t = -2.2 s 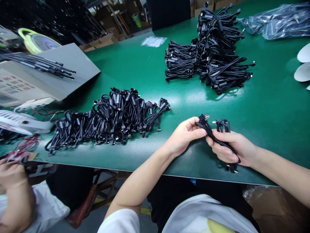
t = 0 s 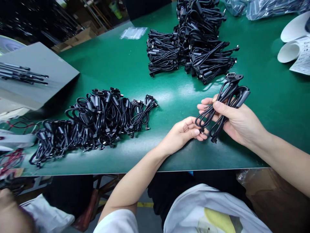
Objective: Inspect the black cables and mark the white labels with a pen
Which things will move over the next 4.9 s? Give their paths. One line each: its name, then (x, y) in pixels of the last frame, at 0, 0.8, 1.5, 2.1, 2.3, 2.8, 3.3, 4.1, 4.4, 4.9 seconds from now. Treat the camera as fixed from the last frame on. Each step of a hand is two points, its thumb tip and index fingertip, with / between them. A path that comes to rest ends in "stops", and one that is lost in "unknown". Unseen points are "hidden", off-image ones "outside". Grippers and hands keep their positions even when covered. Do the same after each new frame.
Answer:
bunch of coiled black cables: (230, 113) (221, 119) (211, 126) (212, 127) (211, 128) (210, 133) (229, 110) (232, 104) (225, 110) (219, 124)
coiled black cable: (143, 113) (141, 107) (193, 123) (194, 124) (195, 127) (194, 137) (211, 108) hidden hidden hidden
coiled black cable: hidden hidden (145, 111) (145, 111) (145, 111) (145, 111) (145, 111) (145, 111) (147, 107) (187, 118)
left hand: (204, 131)/(202, 126) (150, 107)/(149, 102) (185, 116)/(186, 114) (187, 118)/(182, 110) (189, 117)/(186, 109) (187, 116)/(191, 107) (209, 140)/(204, 132) (192, 120)/(194, 117) (151, 107)/(149, 101) (191, 116)/(184, 110)
right hand: (212, 100)/(211, 101) (204, 118)/(203, 116) (194, 136)/(203, 127) (194, 137)/(202, 127) (191, 138)/(201, 130) (191, 139)/(197, 131) (205, 110)/(215, 108) (215, 107)/(218, 102) (206, 114)/(209, 109) (198, 135)/(194, 121)

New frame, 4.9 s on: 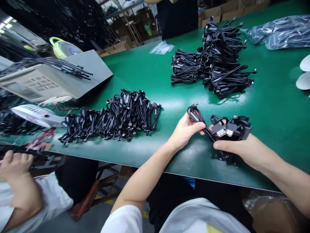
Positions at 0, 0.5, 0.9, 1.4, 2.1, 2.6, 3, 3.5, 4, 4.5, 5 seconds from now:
bunch of coiled black cables: (232, 136) (228, 139) (226, 140) (227, 137) (227, 135) (240, 125) (248, 121) (242, 117) (207, 98) (176, 59) hidden
coiled black cable: (203, 126) (203, 127) (204, 126) (206, 126) (208, 139) (223, 122) (230, 116) hidden hidden hidden hidden
coiled black cable: (156, 117) (156, 117) (156, 117) (156, 117) (156, 117) (156, 117) (156, 117) (156, 117) (155, 113) (161, 112) (175, 119)
left hand: (208, 124)/(199, 119) (201, 126)/(199, 124) (200, 121)/(198, 119) (198, 119)/(197, 118) (204, 122)/(203, 116) (221, 150)/(214, 138) (222, 147)/(210, 141) (216, 145)/(214, 137) (167, 116)/(162, 106) (162, 116)/(167, 109) (180, 112)/(177, 103)
right hand: (211, 142)/(209, 129) (212, 146)/(208, 136) (210, 145)/(208, 134) (212, 144)/(208, 129) (213, 133)/(210, 130) (221, 123)/(226, 118) (230, 115)/(234, 112) (230, 117)/(229, 111) (198, 101)/(199, 98) (171, 64)/(180, 53) (190, 114)/(187, 119)

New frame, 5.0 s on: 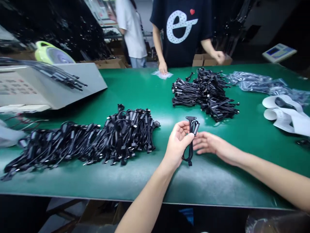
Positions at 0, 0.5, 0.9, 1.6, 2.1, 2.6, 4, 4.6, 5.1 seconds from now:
coiled black cable: (191, 140) (213, 155) (213, 154) (210, 155) (217, 164) (236, 137) (215, 152) (217, 158) (222, 165)
left hand: (194, 133)/(189, 124) (209, 140)/(202, 139) (204, 138)/(206, 135) (213, 148)/(204, 144) (213, 151)/(207, 142) (224, 161)/(219, 159) (214, 149)/(207, 140) (210, 145)/(208, 139) (212, 145)/(212, 137)
right hand: (200, 135)/(193, 139) (208, 165)/(209, 167) (208, 162)/(210, 167) (206, 165)/(206, 164) (213, 157)/(207, 166) (227, 141)/(229, 138) (217, 156)/(211, 154) (211, 161)/(207, 163) (211, 154)/(207, 161)

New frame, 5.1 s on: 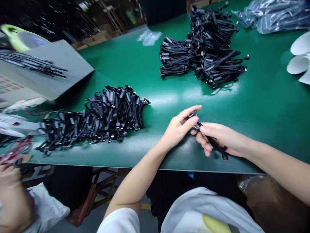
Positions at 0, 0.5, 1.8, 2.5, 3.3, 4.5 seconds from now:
coiled black cable: (208, 137) (208, 133) (224, 132) (220, 133) (221, 129) (224, 122)
coiled black cable: hidden hidden (100, 128) (200, 112) (202, 123) (202, 109)
left hand: (197, 116)/(201, 106) (197, 115)/(200, 105) (110, 129)/(96, 120) (210, 112)/(205, 102) (192, 106)/(193, 105) (190, 109)/(197, 105)
right hand: (196, 126)/(193, 133) (201, 131)/(198, 133) (204, 122)/(201, 129) (200, 125)/(197, 128) (203, 118)/(197, 130) (222, 110)/(214, 105)

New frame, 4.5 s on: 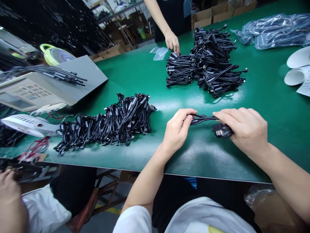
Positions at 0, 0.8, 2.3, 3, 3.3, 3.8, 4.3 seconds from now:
coiled black cable: (224, 131) (245, 118) (215, 128) (213, 136) (233, 114) (186, 95) (185, 88)
coiled black cable: (203, 118) (208, 134) (196, 116) (192, 117) (210, 124) (179, 113) (194, 128)
left hand: (193, 118)/(199, 115) (211, 127)/(219, 132) (203, 122)/(206, 116) (197, 118)/(200, 116) (221, 139)/(218, 130) (184, 118)/(188, 106) (201, 138)/(202, 125)
right hand: (221, 120)/(214, 115) (223, 112)/(217, 109) (201, 134)/(202, 126) (213, 130)/(205, 131) (217, 116)/(224, 117) (183, 100)/(184, 100) (195, 117)/(196, 120)

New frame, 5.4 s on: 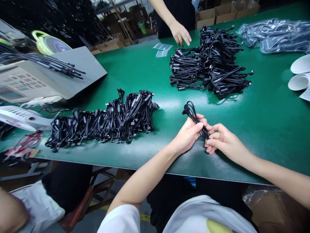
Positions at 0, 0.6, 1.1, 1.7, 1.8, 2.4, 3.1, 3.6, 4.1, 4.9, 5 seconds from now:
coiled black cable: (197, 121) (203, 128) (220, 129) (214, 136) (215, 136) (215, 129) (216, 136) (215, 144) (213, 129) (215, 131) (214, 131)
left hand: (206, 124)/(202, 118) (211, 132)/(210, 126) (223, 135)/(224, 138) (219, 131)/(217, 139) (219, 132)/(219, 141) (219, 136)/(219, 136) (216, 132)/(212, 141) (218, 144)/(214, 150) (212, 130)/(215, 139) (214, 131)/(221, 139) (211, 129)/(222, 137)
right hand: (205, 141)/(209, 134) (210, 139)/(211, 134) (224, 120)/(222, 123) (220, 132)/(219, 132) (223, 134)/(221, 135) (219, 131)/(219, 111) (217, 140)/(210, 127) (220, 146)/(224, 144) (229, 125)/(217, 114) (234, 120)/(220, 113) (234, 119)/(221, 113)

